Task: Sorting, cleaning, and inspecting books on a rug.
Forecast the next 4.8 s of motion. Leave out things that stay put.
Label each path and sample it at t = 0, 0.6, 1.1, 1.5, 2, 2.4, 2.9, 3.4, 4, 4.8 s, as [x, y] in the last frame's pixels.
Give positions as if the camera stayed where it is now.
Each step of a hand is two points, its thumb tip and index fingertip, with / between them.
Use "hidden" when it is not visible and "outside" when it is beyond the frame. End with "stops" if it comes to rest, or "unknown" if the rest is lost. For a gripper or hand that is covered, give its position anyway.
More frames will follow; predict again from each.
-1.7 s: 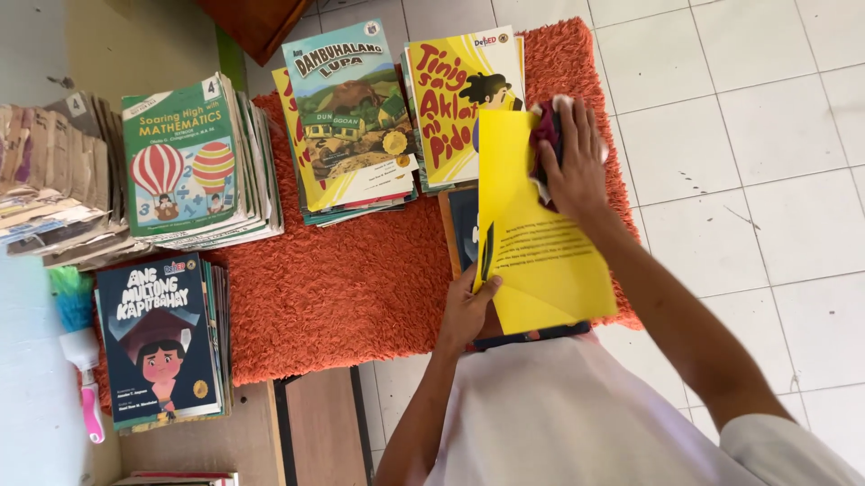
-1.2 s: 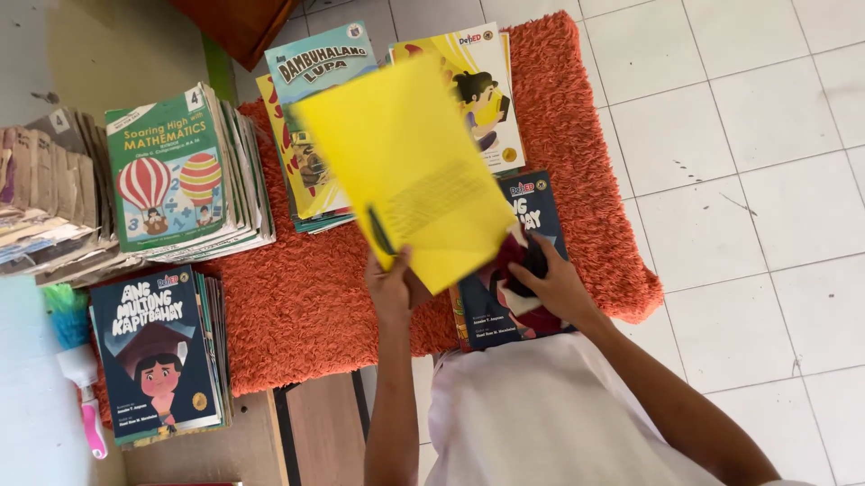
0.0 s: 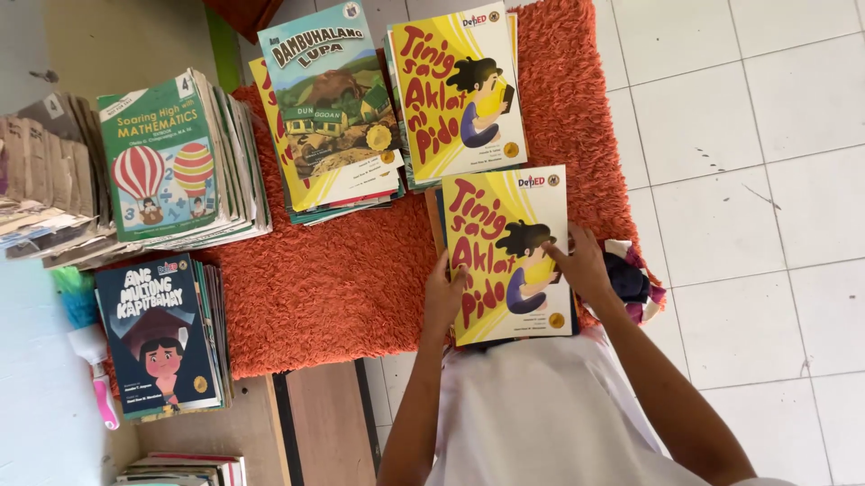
yellow Tinig sa Aklat ni Pido book: [457, 92] [457, 92] [450, 99] [438, 89] [399, 170] [398, 179] [416, 185] [461, 182] [528, 205] [492, 202]
maroon, navy and white cloth: [629, 279] [629, 279] [629, 279] [629, 279] [605, 293] [615, 296] [626, 289] [608, 285] [482, 241] [478, 266]
left hand: [471, 264]/[459, 249] [454, 197]/[427, 181] [431, 177]/[405, 161] [396, 161]/[388, 151] [377, 264]/[366, 246] [385, 272]/[375, 253] [393, 273]/[382, 255] [425, 270]/[416, 251] [464, 286]/[460, 265] [435, 288]/[428, 264]
right hand: [542, 244]/[560, 227] [544, 245]/[557, 220] [545, 247]/[558, 221] [554, 250]/[567, 230] [583, 288]/[587, 262] [574, 270]/[581, 256] [548, 284]/[567, 243] [587, 293]/[602, 258] [466, 258]/[458, 226] [468, 285]/[467, 231]

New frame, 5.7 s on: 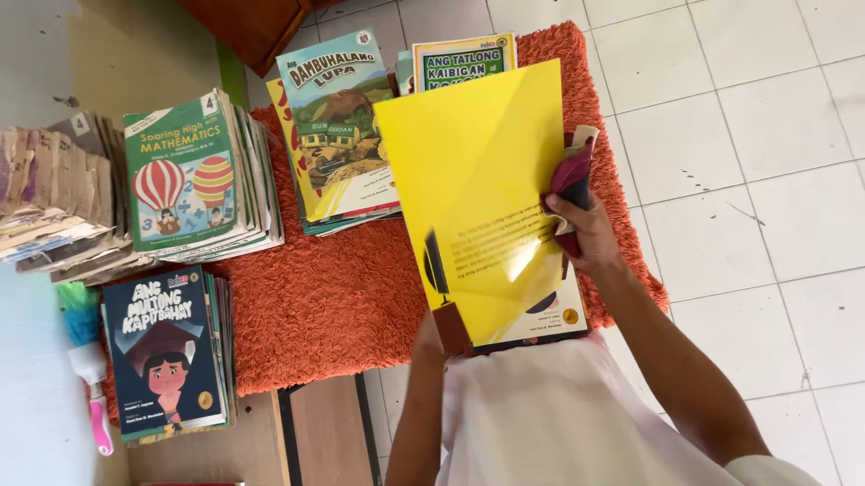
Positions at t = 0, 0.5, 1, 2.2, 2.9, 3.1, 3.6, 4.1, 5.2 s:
yellow Tinig sa Aklat ni Pido book: [480, 205] [498, 207] [531, 216] [409, 160] [619, 256] [688, 266] [612, 282] [611, 282] [509, 259]
maroon, navy and white cloth: [572, 189] [519, 239] [473, 226] [625, 263] [619, 263] stops
left hand: [437, 270]/[486, 268] [477, 276]/[465, 248] [489, 287]/[480, 256] [408, 256]/[392, 237] [533, 303]/[534, 280] [524, 252]/[520, 226] [532, 230]/[526, 211] [565, 292]/[551, 276] [483, 286]/[454, 265]
right hand: [547, 201]/[555, 192] [510, 247]/[536, 203] [483, 223]/[481, 175] [609, 265]/[635, 240] [591, 277]/[535, 265] [635, 325]/[554, 305] [619, 253]/[641, 247] [641, 240]/[648, 249] [553, 259]/[562, 233]

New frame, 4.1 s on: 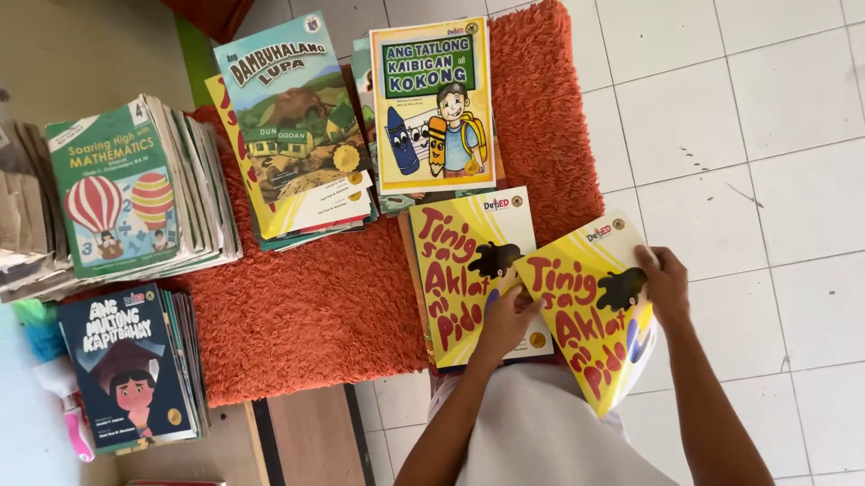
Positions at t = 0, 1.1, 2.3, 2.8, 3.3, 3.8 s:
yellow Tinig sa Aklat ni Pido book: [592, 304] [479, 278] [452, 426] stops
maroon, navy and white cloth: [596, 299] [596, 299] [616, 216] [440, 175] [405, 212] [431, 275]
Ang Tatlong Kaibigan ni Kokong book: [432, 105] [432, 105] [428, 74] [480, 151] [482, 214] [471, 194]
left hand: [544, 307]/[531, 285] [459, 295]/[428, 272] [392, 158]/[379, 133] [425, 241]/[412, 212] [431, 284]/[423, 256] [417, 281]/[409, 257]
right hand: [631, 248]/[638, 255] [534, 269]/[546, 238] [597, 201]/[631, 169] [424, 189]/[422, 132] [411, 227]/[385, 179] [436, 283]/[414, 253]

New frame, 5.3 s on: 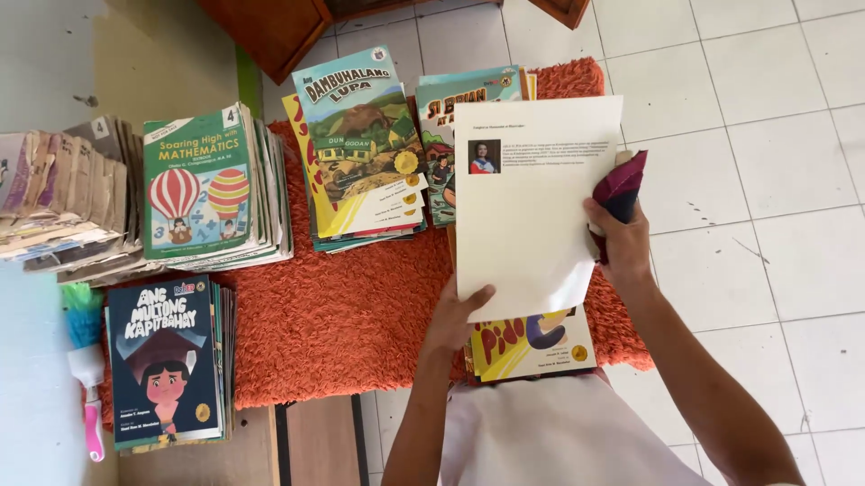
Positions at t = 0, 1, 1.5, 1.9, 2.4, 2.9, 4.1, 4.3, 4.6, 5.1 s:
maroon, navy and white cloth: [618, 196] [513, 143] [528, 202] [591, 260] [613, 248] [613, 248] [613, 248] [613, 248] [613, 248] [620, 257]
Ang Tatlong Kaibigan ni Kokong book: [532, 205] [541, 224] [484, 180] [371, 151] [489, 267] [527, 294] [522, 317] stops
Si Brian at ang Liwanag book: [441, 135] [441, 135] [441, 135] [441, 135] [441, 135] [441, 135] [486, 117] [514, 102] [536, 114] [500, 210]
left hand: [465, 295]/[481, 264] [491, 298]/[490, 269] [462, 277]/[455, 250] [397, 260]/[371, 236] [510, 317]/[563, 305] [490, 299]/[473, 284] [479, 204]/[450, 184] [481, 197]/[456, 180] [500, 211]/[479, 194] [466, 264]/[453, 242]
right hand: [584, 201]/[603, 204] [489, 176]/[498, 123] [509, 204]/[551, 164] [573, 264]/[595, 239] [554, 245]/[536, 252] [551, 280]/[571, 265] [532, 176]/[539, 171] [562, 157]/[568, 148] [599, 179]/[603, 169] [607, 272]/[620, 234]

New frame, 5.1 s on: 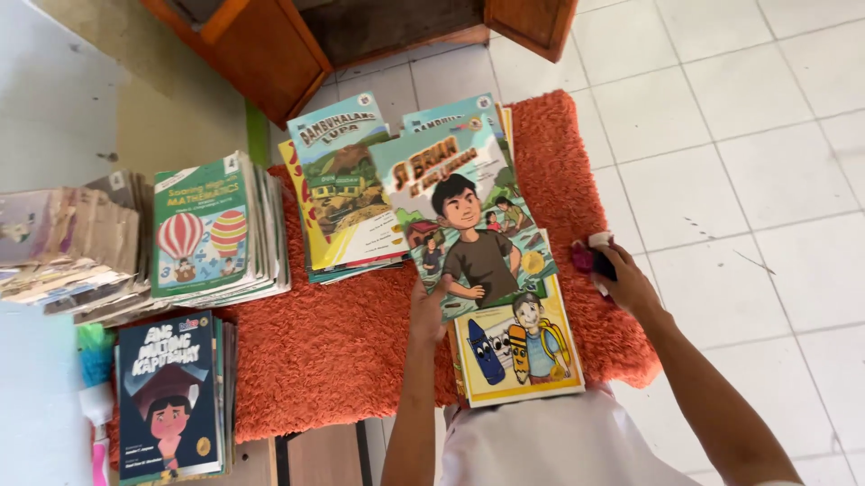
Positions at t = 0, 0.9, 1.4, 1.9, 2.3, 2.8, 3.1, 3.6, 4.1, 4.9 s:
maroon, navy and white cloth: [597, 262] [483, 245] [509, 205] [475, 287] [567, 223] [515, 227] [530, 207] [507, 185] [462, 259] [544, 225]
Si Brian at ang Liwanag book: [462, 216] [513, 273] [506, 268] [494, 239] [468, 214] [485, 214] [464, 227] [513, 260] [492, 243] [425, 219]
left hand: [446, 275]/[434, 256] [490, 321]/[486, 296] [485, 315]/[480, 292] [467, 308]/[474, 290] [450, 287]/[440, 268] [482, 257]/[499, 264] [451, 265]/[440, 240] [489, 299]/[479, 275] [472, 291]/[465, 262] [433, 271]/[416, 257]
right hand: [585, 277]/[595, 240] [473, 288]/[451, 269] [475, 212]/[485, 184] [457, 308]/[456, 282] [576, 211]/[552, 224] [509, 202]/[503, 222] [504, 205]/[522, 188] [471, 205]/[470, 175] [455, 262]/[453, 225] [528, 231]/[542, 207]

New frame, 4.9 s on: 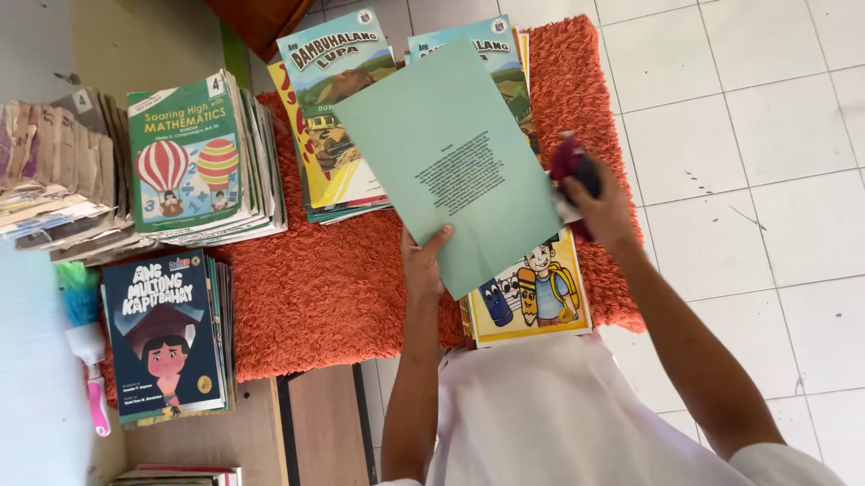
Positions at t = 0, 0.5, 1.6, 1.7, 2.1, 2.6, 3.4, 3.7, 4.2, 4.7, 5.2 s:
maroon, navy and white cloth: [574, 181] [616, 228] [616, 228] [616, 228] [616, 228] [616, 228] [629, 215] [486, 229] [514, 115] [518, 131] [489, 253]
Si Brian at ang Liwanag book: [449, 169] [459, 221] [525, 259] [526, 259] [529, 283] stops
Ang Dambuhalang Lupa book: [489, 68] [489, 68] [489, 68] [489, 68] [489, 68] [503, 86] [491, 129] [534, 155] [522, 184] [550, 196] [522, 167]
left hand: [451, 227]/[433, 212] [484, 269]/[511, 218] [482, 280]/[461, 254] [483, 280]/[462, 253] [472, 195]/[445, 176] [461, 165]/[428, 147] [442, 218]/[433, 202] [468, 251]/[454, 232] [467, 255]/[456, 229] [475, 260]/[473, 238] [447, 243]/[447, 222]
right hand: [555, 187]/[571, 160] [566, 217]/[562, 207] [555, 240]/[574, 216] [558, 238]/[574, 216] [558, 238]/[574, 215] [579, 230]/[584, 216] [609, 210]/[631, 188] [490, 236]/[461, 213] [494, 145]/[494, 100] [491, 182]/[489, 133] [482, 284]/[477, 237]

